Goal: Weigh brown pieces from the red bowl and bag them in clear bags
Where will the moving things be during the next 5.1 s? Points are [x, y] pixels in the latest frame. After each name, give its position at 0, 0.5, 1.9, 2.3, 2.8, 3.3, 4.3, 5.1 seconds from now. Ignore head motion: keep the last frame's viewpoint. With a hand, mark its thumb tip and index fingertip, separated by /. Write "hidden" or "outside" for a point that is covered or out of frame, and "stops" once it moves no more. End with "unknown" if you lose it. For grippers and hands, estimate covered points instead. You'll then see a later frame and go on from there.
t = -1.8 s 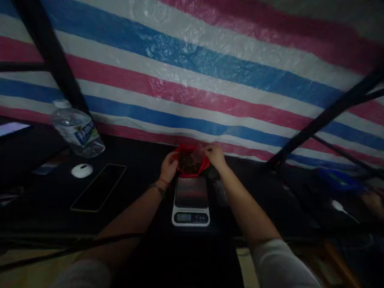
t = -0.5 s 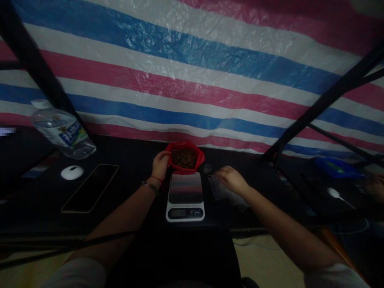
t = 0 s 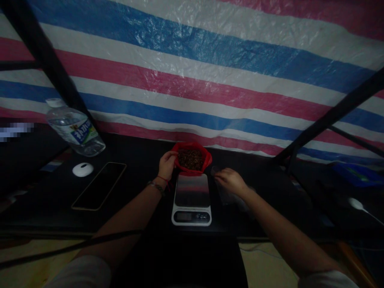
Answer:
small clear cup: [214, 171] [199, 164] [194, 182] [194, 182] [194, 182] [194, 182] [192, 164] [196, 161]
left hand: [176, 156]/[178, 155] [174, 158]/[177, 156] [167, 148]/[170, 147] [177, 157]/[181, 154] [183, 160]/[186, 160] [184, 162]/[185, 160] [191, 163]/[190, 154] [180, 152]/[184, 150]
right hand: [216, 178]/[214, 177] [204, 161]/[195, 159] [190, 187]/[189, 178] [200, 154]/[194, 152] [192, 164]/[188, 157] [196, 158]/[191, 156] [191, 166]/[189, 157] [199, 162]/[195, 155]

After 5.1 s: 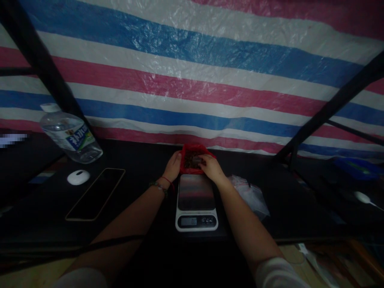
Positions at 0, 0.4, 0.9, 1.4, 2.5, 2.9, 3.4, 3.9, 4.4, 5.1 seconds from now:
small clear cup: [197, 162] [195, 161] [198, 159] [198, 162] [193, 159] [197, 159] [199, 160] [199, 168] [195, 180] [195, 180]
left hand: [181, 153]/[185, 152] [183, 155]/[187, 151] [184, 156]/[187, 149] [183, 160]/[182, 158] [181, 155]/[181, 154] [180, 158]/[181, 155] [182, 160]/[184, 158] [186, 167]/[191, 166] [187, 166]/[189, 167] [192, 167]/[191, 165]
right hand: [201, 164]/[197, 157] [195, 165]/[191, 157] [197, 162]/[197, 155] [200, 166]/[193, 158] [191, 163]/[191, 155] [196, 163]/[197, 156] [198, 165]/[198, 155] [199, 174]/[197, 163] [203, 166]/[198, 163] [209, 167]/[200, 167]

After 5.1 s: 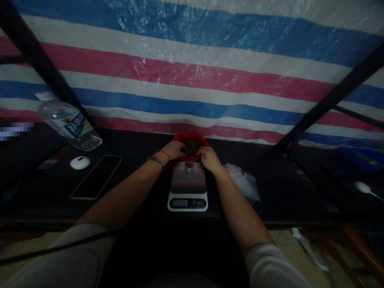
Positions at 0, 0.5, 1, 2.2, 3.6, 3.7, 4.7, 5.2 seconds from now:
left hand: [186, 156]/[186, 154] [187, 156]/[185, 155] [184, 150]/[186, 150] [193, 163]/[195, 166] [191, 150]/[191, 145] [192, 149]/[191, 147] [195, 151]/[195, 148] [195, 147]/[193, 147]

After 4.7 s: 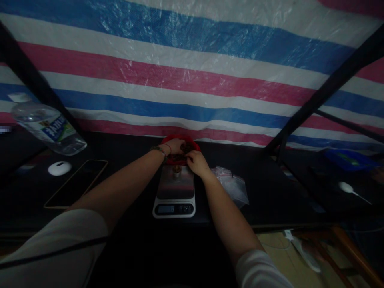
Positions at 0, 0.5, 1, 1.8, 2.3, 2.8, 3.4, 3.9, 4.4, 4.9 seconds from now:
handful of brown pieces: hidden [179, 145] [166, 155] [169, 170] [169, 174] [169, 174] [167, 172] [167, 174] [170, 178] [170, 178]
left hand: [185, 154]/[185, 151] [184, 150]/[183, 150] [171, 161]/[169, 159] [171, 177]/[171, 173] [169, 160]/[173, 159] [182, 150]/[184, 150] [163, 178]/[172, 165] [166, 181]/[174, 171] [171, 162]/[175, 158] [165, 161]/[172, 158]
right hand: [188, 159]/[183, 158] [188, 159]/[184, 158] [188, 158]/[183, 158] [188, 158]/[184, 158] [188, 159]/[183, 158] [188, 159]/[183, 158] [174, 180]/[170, 164] [183, 159]/[179, 155] unknown

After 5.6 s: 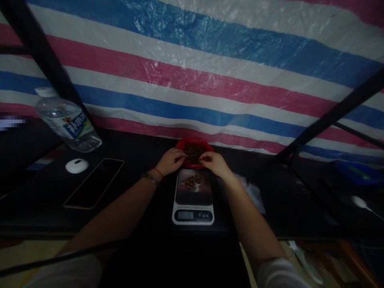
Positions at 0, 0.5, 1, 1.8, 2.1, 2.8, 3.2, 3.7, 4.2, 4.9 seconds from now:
left hand: [185, 159]/[189, 158] [189, 168]/[197, 168] [188, 166]/[194, 168] [183, 158]/[189, 156] [188, 169]/[194, 169] [191, 174]/[195, 174] [188, 173]/[197, 175] [186, 166]/[192, 168] [184, 161]/[190, 163] [182, 160]/[188, 161]
right hand: [202, 162]/[199, 160] [202, 168]/[197, 168] [205, 168]/[198, 165] [222, 157]/[216, 153] [217, 161]/[212, 158] [201, 177]/[195, 173] [200, 176]/[195, 175] [200, 165]/[198, 163] [216, 161]/[208, 156] [230, 186]/[233, 180]

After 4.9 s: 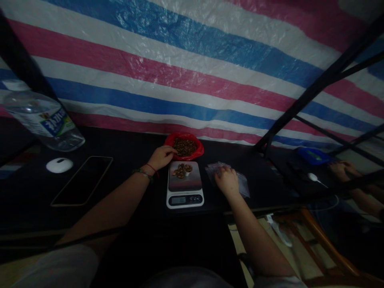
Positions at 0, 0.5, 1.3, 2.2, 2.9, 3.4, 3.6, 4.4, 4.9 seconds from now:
small clear zip bag: [240, 184] [241, 182] [235, 179] [219, 150] [181, 143] [174, 142] [178, 142] [179, 144] [176, 151]
left hand: [172, 153]/[178, 154] [173, 153]/[177, 154] [173, 154]/[179, 155] [174, 149]/[177, 148] [174, 147]/[174, 148] [179, 152]/[179, 155] [182, 155]/[181, 156] [181, 159]/[185, 151] [180, 161]/[181, 146]
right hand: [217, 173]/[219, 168] [222, 168]/[225, 162] [231, 185]/[236, 174] [231, 145]/[224, 146] [191, 140]/[193, 138] [187, 150]/[182, 148] [182, 155]/[181, 149] [185, 152]/[181, 150] [187, 148]/[184, 149]

